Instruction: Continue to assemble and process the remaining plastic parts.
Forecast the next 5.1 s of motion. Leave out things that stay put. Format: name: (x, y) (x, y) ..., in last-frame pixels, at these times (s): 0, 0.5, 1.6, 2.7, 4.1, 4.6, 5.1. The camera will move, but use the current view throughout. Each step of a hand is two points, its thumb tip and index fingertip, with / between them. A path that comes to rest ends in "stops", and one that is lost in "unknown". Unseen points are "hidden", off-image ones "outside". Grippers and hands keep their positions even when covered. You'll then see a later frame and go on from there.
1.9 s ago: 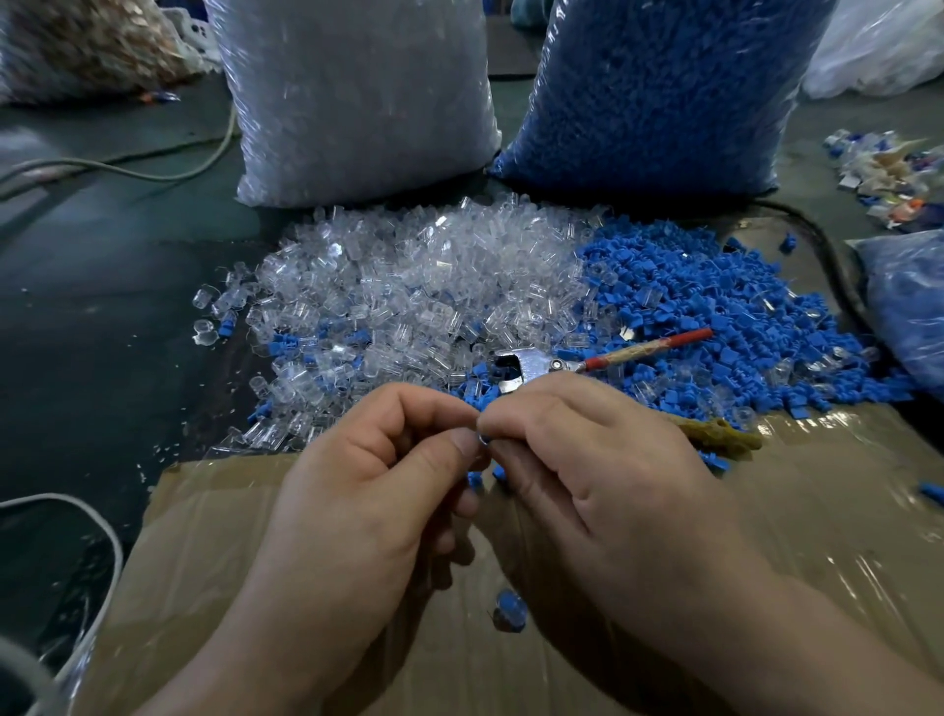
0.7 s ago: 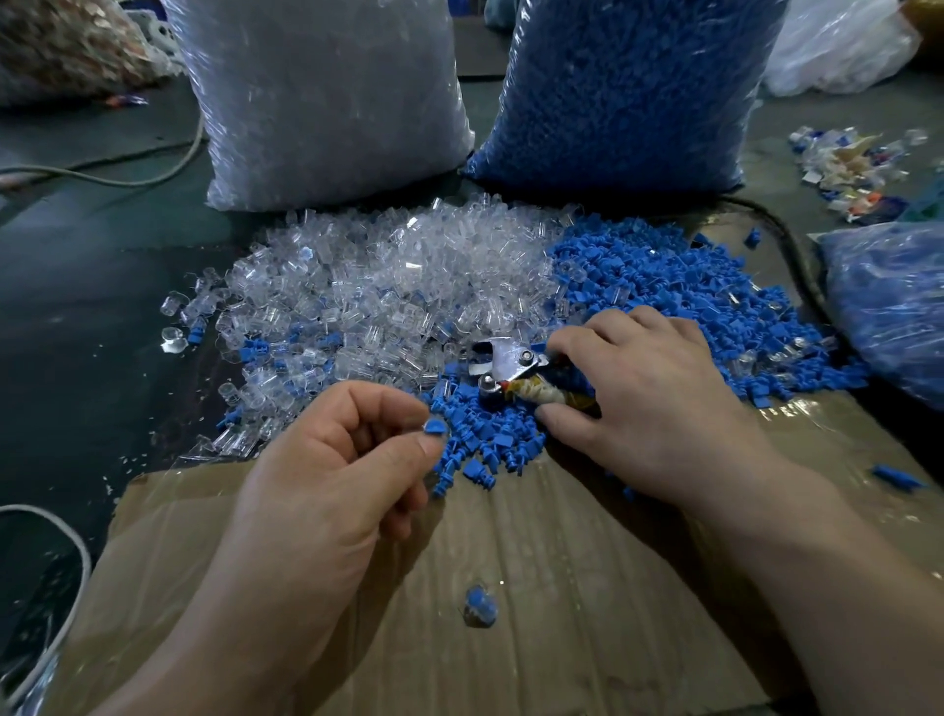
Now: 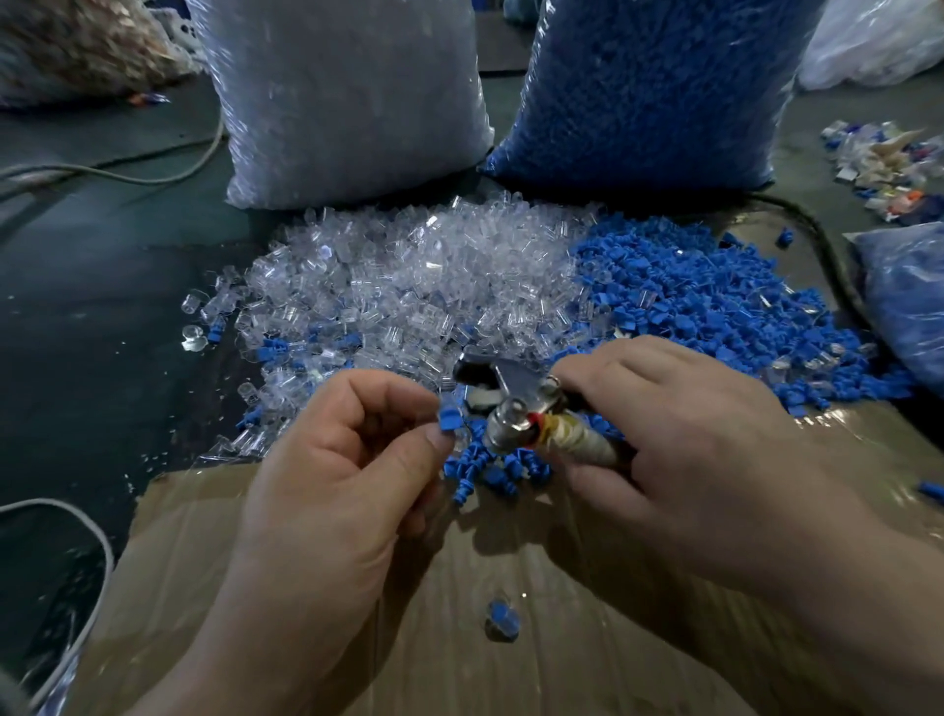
metal pliers with red and yellow handles: (572, 421) (568, 439) (571, 457) (566, 411) (593, 401) stops
blue and clear plastic assembly: (450, 418) (457, 435) (465, 439) (472, 465) (493, 480) (481, 577) (467, 612)
blue and clear plastic assembly: (503, 619) (503, 619) (503, 619) (503, 619) (503, 619) (512, 627) (513, 670)
left hand: (451, 448)/(447, 413) (479, 447)/(459, 420) (473, 465)/(470, 430) (475, 461)/(466, 443) (507, 468)/(499, 439) (494, 595)/(471, 568) (463, 486)/(416, 397)
right hand: (555, 455)/(551, 391) (553, 479)/(549, 399) (553, 489)/(578, 472) (534, 444)/(558, 380) (518, 488)/(545, 530) (497, 578)/(534, 558) (433, 523)/(471, 448)

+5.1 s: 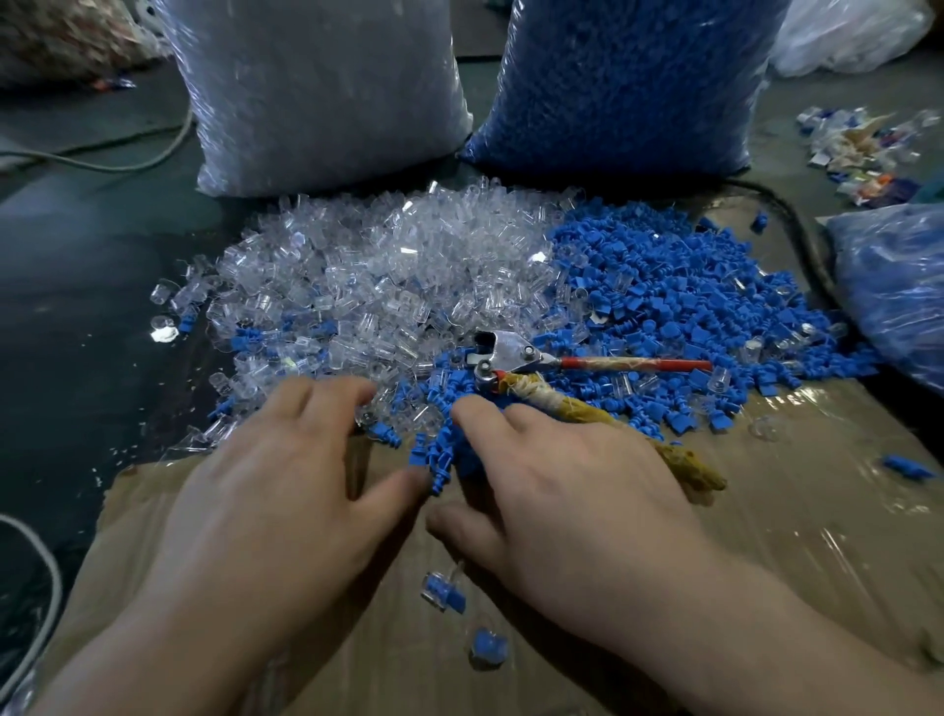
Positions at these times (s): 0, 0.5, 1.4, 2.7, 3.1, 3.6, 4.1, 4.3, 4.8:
metal pliers with red and yellow handles: (568, 382) (568, 382) (568, 382) (568, 382) (568, 382) (544, 368) (538, 359) (553, 360) (525, 420)
blue and clear plastic assembly: hidden hidden (372, 385) (436, 427) (426, 414) stops
small blue plastic plug: hidden hidden (486, 396) (440, 427) hidden hidden hidden hidden hidden
left hand: (437, 471)/(392, 384) (438, 447)/(426, 435) (352, 385)/(374, 355) (444, 445)/(445, 401) (422, 442)/(424, 414) (425, 433)/(422, 411) (419, 429)/(417, 405) (421, 427)/(408, 397) (427, 433)/(422, 405)
right hand: (407, 507)/(445, 433) (450, 433)/(459, 428) (485, 404)/(466, 386) (447, 435)/(427, 418) (524, 443)/(540, 322) (525, 396)/(539, 330) (540, 406)/(539, 312) (550, 407)/(533, 317) (544, 461)/(512, 366)

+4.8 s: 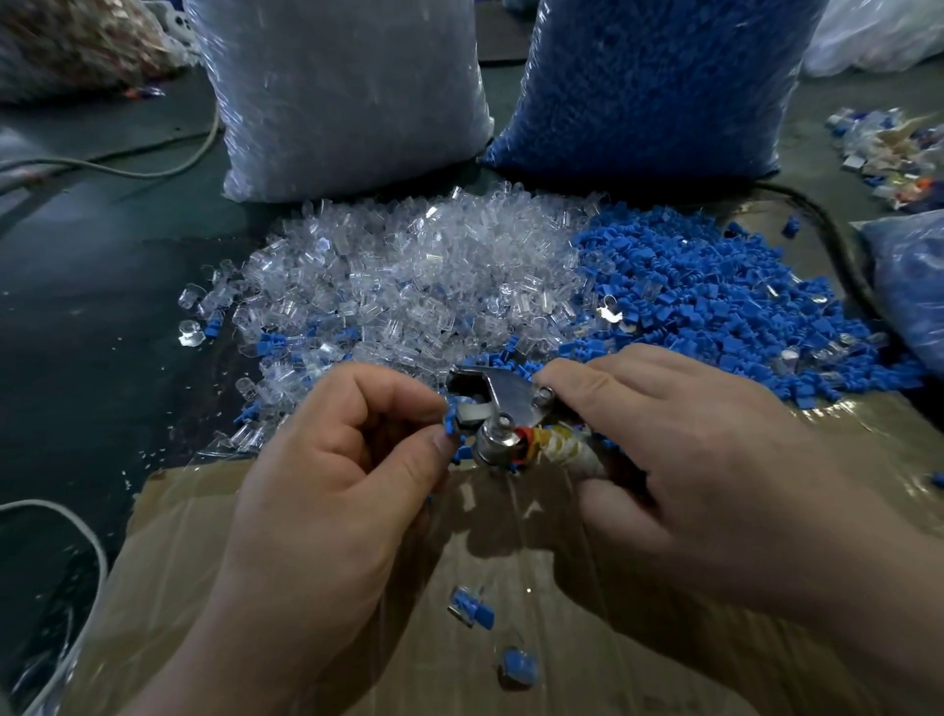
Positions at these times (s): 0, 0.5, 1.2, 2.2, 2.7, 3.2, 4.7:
metal pliers with red and yellow handles: (561, 433) (564, 444) (576, 382) (594, 383) stops
blue and clear plastic assembly: (450, 421) (457, 423) (469, 450) (514, 519) (458, 590) (459, 578) (459, 578)
left hand: (458, 443)/(454, 415) (457, 452)/(457, 415) (462, 460)/(469, 440) (520, 519)/(493, 511) (481, 560)/(440, 517) (441, 463)/(421, 447) (431, 444)/(424, 397)
right hand: (578, 475)/(542, 374) (547, 483)/(548, 441) (542, 423)/(565, 355) (516, 474)/(561, 520) (472, 473)/(517, 458) (508, 470)/(521, 458) (504, 459)/(500, 451)

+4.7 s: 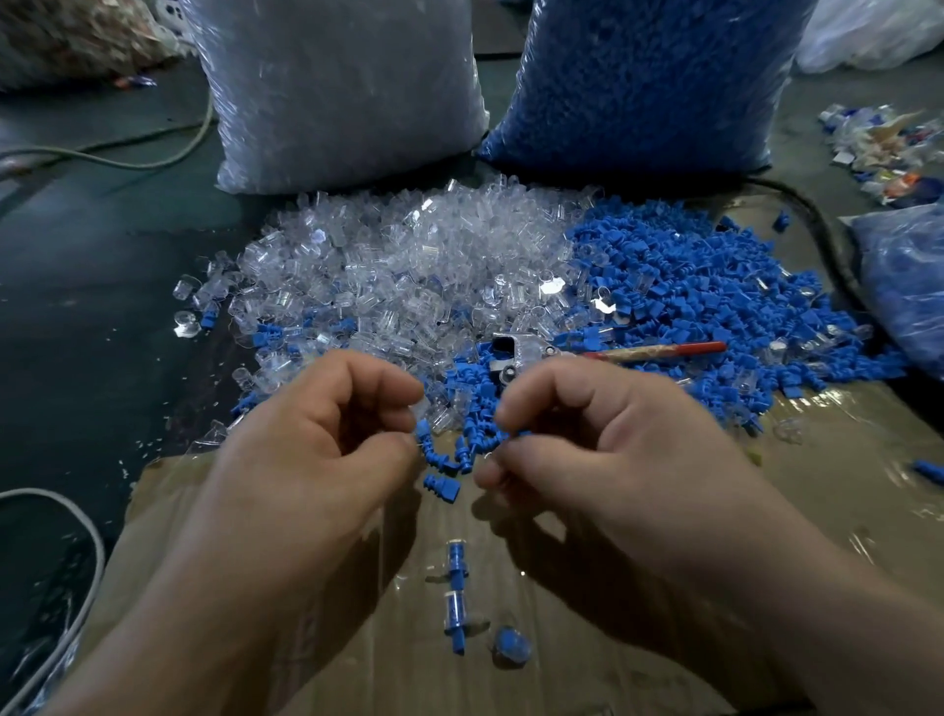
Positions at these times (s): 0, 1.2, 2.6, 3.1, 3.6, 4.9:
metal pliers with red and yellow handles: (587, 362) (587, 362) (587, 362) (587, 362) (594, 337) (561, 377)
blue and clear plastic assembly: (415, 425) (433, 412) (448, 420) (442, 415) (437, 402) (441, 427)
small blue plastic plug: (519, 435) (532, 397) hidden hidden hidden hidden
left hand: (428, 433)/(421, 386) (442, 421)/(431, 395) (466, 436)/(447, 410) (448, 430)/(445, 405) (450, 431)/(437, 398) (442, 433)/(435, 412)
right hand: (500, 447)/(496, 438) (523, 399)/(537, 381) (553, 403)/(540, 302) (579, 413)/(560, 329) (593, 381)/(580, 334) (539, 417)/(563, 349)

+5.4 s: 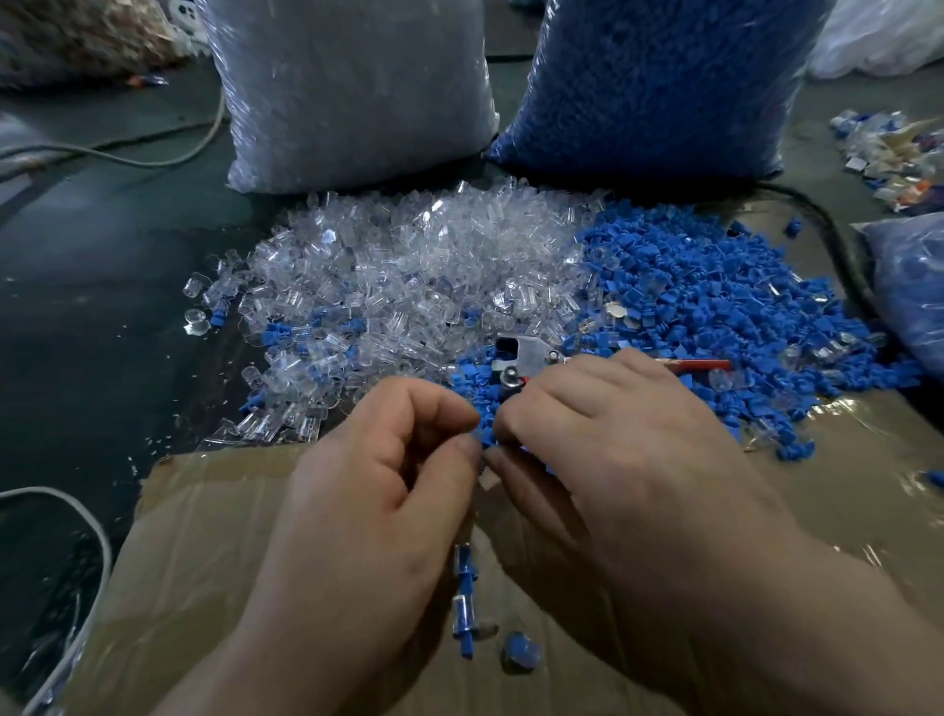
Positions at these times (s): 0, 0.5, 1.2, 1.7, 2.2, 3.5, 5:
blue and clear plastic assembly: (485, 437) (483, 450) (474, 565) (457, 599) stops
blue and clear plastic assembly: hidden hidden hidden (393, 429) (394, 414) (469, 429) (463, 420)
left hand: (484, 435)/(482, 416) (508, 472)/(496, 484) (485, 607)/(475, 529) (423, 445)/(407, 412) (400, 418)/(393, 406) (492, 457)/(484, 403) (477, 447)/(456, 411)
right hand: (492, 440)/(515, 448) (479, 452)/(508, 487) (445, 510)/(497, 459) (415, 527)/(417, 452) (455, 462)/(487, 464) (514, 416)/(490, 384) (520, 404)/(494, 395)

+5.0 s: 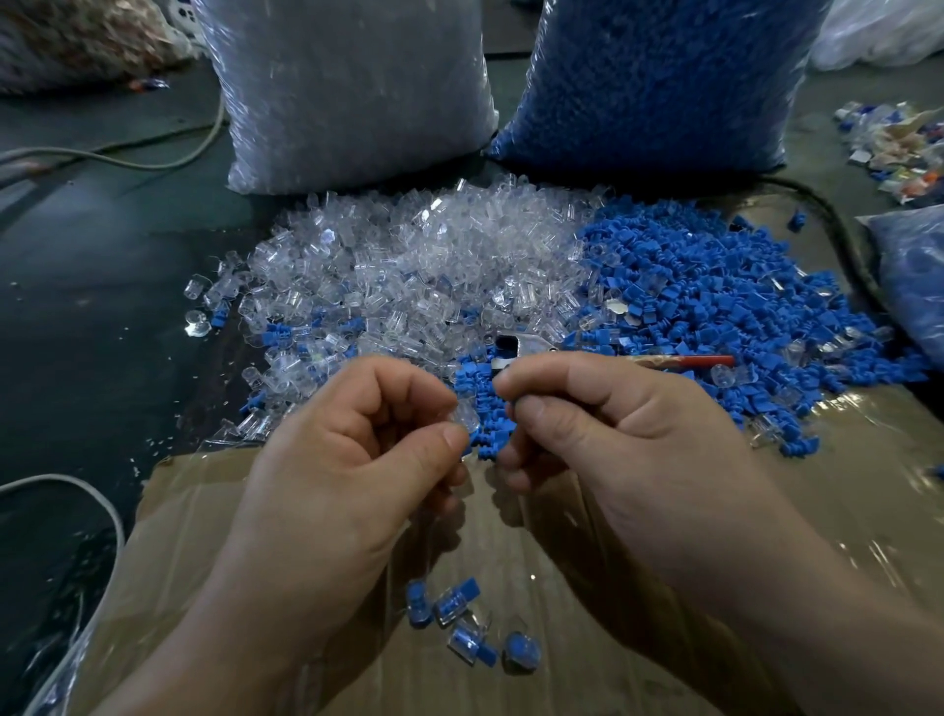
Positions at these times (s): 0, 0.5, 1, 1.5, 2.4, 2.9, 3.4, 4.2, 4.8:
metal pliers with red and yellow handles: (590, 359) (590, 359) (590, 359) (590, 359) (582, 368) (565, 415) (573, 406) (577, 362) (577, 362)
blue and clear plastic assembly: (462, 419) (474, 427) (463, 434) (442, 412) (429, 395) (439, 410) (424, 402) (478, 433) (470, 445)
small blue plastic plug: (510, 403) (478, 426) hidden hidden hidden hidden hidden hidden hidden
left hand: (476, 446)/(455, 411) (510, 444)/(483, 420) (487, 457)/(472, 427) (440, 432)/(441, 415) (429, 426)/(421, 397) (475, 438)/(441, 402) (423, 418)/(422, 396) (457, 436)/(469, 408) (454, 407)/(457, 476)
right hand: (519, 402)/(493, 394) (489, 432)/(479, 424) (484, 439)/(457, 401) (589, 422)/(589, 324) (593, 421)/(572, 368) (582, 466)/(550, 374) (568, 445)/(565, 382) (495, 442)/(503, 436) (483, 436)/(507, 469)

